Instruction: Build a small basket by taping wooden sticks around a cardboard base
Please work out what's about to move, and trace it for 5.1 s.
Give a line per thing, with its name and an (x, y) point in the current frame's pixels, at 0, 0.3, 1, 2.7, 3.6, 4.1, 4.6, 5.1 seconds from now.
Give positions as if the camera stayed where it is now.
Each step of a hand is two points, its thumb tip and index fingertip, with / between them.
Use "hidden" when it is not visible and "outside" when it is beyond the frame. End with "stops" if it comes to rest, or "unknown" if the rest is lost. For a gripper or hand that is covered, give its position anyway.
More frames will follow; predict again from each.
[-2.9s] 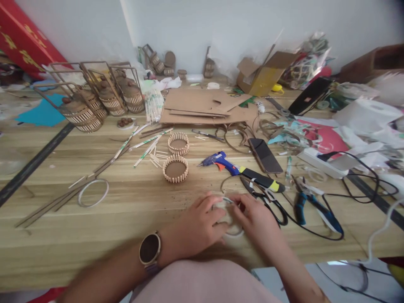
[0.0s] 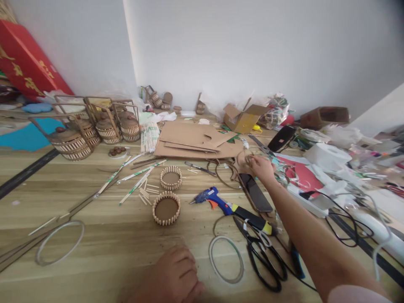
short brown cardboard strip: (249, 160) (261, 155) (210, 247) outside (225, 301) (226, 300) outside outside
long brown cardboard strip: hidden hidden hidden (274, 180) (280, 189) (294, 178) outside (160, 291)
right hand: (249, 154)/(251, 150) (261, 149)/(258, 148) (223, 225)/(218, 224) (230, 301)/outside (267, 184)/(271, 179) (290, 171)/(294, 167) unknown

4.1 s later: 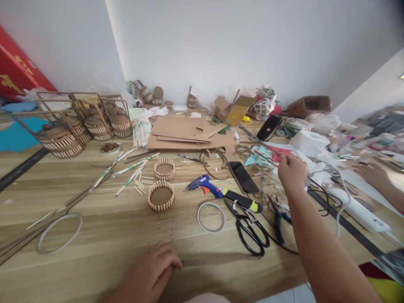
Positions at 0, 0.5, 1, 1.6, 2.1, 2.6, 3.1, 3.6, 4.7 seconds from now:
white double-sided tape roll: (211, 217) (211, 217) (211, 217) (211, 217) (211, 217) (211, 217) (211, 217) (211, 217) (194, 228)
short brown cardboard strip: (213, 260) (194, 299) (194, 299) (194, 299) (194, 299) (194, 299) (194, 299) (192, 249) (179, 257)
long brown cardboard strip: (276, 160) (168, 270) (153, 251) (171, 240) (179, 227) (198, 213) hidden hidden hidden
left hand: (170, 265)/(178, 274) (177, 259)/(187, 248) (163, 245)/(181, 245) (136, 229)/(155, 227) (125, 222)/(138, 220) (137, 222)/(154, 219) (182, 273)/(190, 273) (168, 244)/(174, 248) (176, 253)/(184, 241)

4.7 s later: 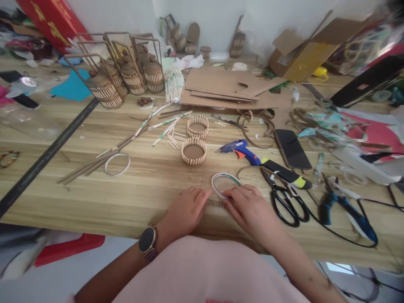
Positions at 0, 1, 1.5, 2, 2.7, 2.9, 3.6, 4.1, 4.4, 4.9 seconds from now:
white double-sided tape roll: (226, 186) (230, 204) (232, 216) (213, 216) (212, 215) (213, 216) (214, 216) stops
short brown cardboard strip: (217, 203) (216, 201) (215, 200) (204, 193) (216, 178) (216, 178) (220, 178) stops
left hand: (206, 201)/(213, 194) (204, 201)/(208, 198) (201, 224)/(204, 210) (196, 227)/(195, 213) (193, 224)/(194, 212) (192, 225)/(194, 212) (192, 225)/(196, 213) (193, 224)/(193, 213) (194, 223)/(193, 210) (194, 223)/(193, 208)
right hand: (227, 197)/(224, 199) (236, 193)/(233, 195) (214, 199)/(219, 205) (198, 198)/(202, 204) (197, 196)/(204, 204) (198, 196)/(204, 204) (200, 196)/(204, 204) stops

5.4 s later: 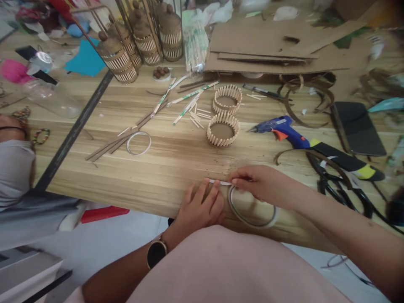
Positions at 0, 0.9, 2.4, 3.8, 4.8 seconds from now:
white double-sided tape roll: (252, 205) (293, 210) (289, 209) (341, 218) (343, 223)
short brown cardboard strip: (273, 165) (256, 188) (253, 187) (273, 193) (271, 192)
left hand: (221, 207)/(220, 193) (227, 203)/(224, 188) (229, 200)/(224, 184) (254, 203)/(255, 188) (255, 205)/(256, 188)
right hand: (232, 179)/(230, 189) (260, 186)/(270, 196) (259, 186)/(266, 192) (295, 197)/(301, 199) (291, 194)/(305, 201)

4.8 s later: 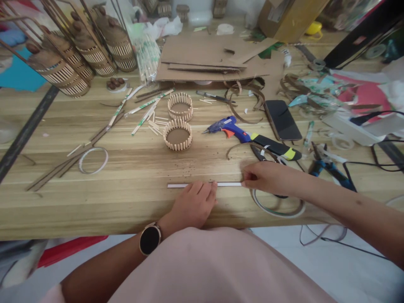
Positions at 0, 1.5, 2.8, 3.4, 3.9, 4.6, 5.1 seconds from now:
white double-sided tape roll: (278, 199) (254, 196) (266, 202) (247, 191) (242, 194) (236, 196) (230, 202)
short brown cardboard strip: (227, 184) (212, 185) (213, 186) (178, 189) (171, 188) (167, 175) (171, 175)
left hand: (215, 200)/(215, 184) (210, 200)/(214, 189) (208, 198)/(214, 189) (219, 190)/(224, 195) (214, 185)/(220, 192) (216, 200)/(217, 208) (216, 208)/(210, 214)
right hand: (243, 182)/(253, 186) (232, 182)/(241, 192) (242, 186)/(246, 189) (231, 187)/(233, 191) (229, 190)/(225, 192) (252, 194)/(250, 193) (235, 198)/(221, 181)

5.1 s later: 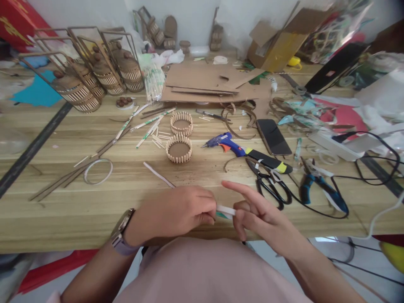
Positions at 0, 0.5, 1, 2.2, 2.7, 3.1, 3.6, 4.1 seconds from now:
white double-sided tape roll: (227, 213) (218, 180) (213, 182) stops
short brown cardboard strip: (173, 186) (150, 178) (161, 187) (210, 166) (216, 165) (220, 170) (217, 161) (219, 166)
black scissors: (269, 183) (269, 183) (269, 183) (269, 183) (269, 182) (255, 189) (223, 180) (224, 179)
left hand: (214, 218)/(209, 225) (197, 183)/(203, 190) (203, 195)/(224, 183) (231, 191)/(234, 182) (222, 186)/(228, 175) (230, 188)/(232, 192) (222, 180)/(214, 196) (225, 182)/(221, 196)
right hand: (231, 208)/(219, 192) (214, 198)/(213, 196) (216, 194)/(216, 203) (241, 193)/(238, 201) (270, 193)/(267, 192) (263, 201)/(266, 204) (233, 193)/(229, 190) (232, 187)/(226, 184)

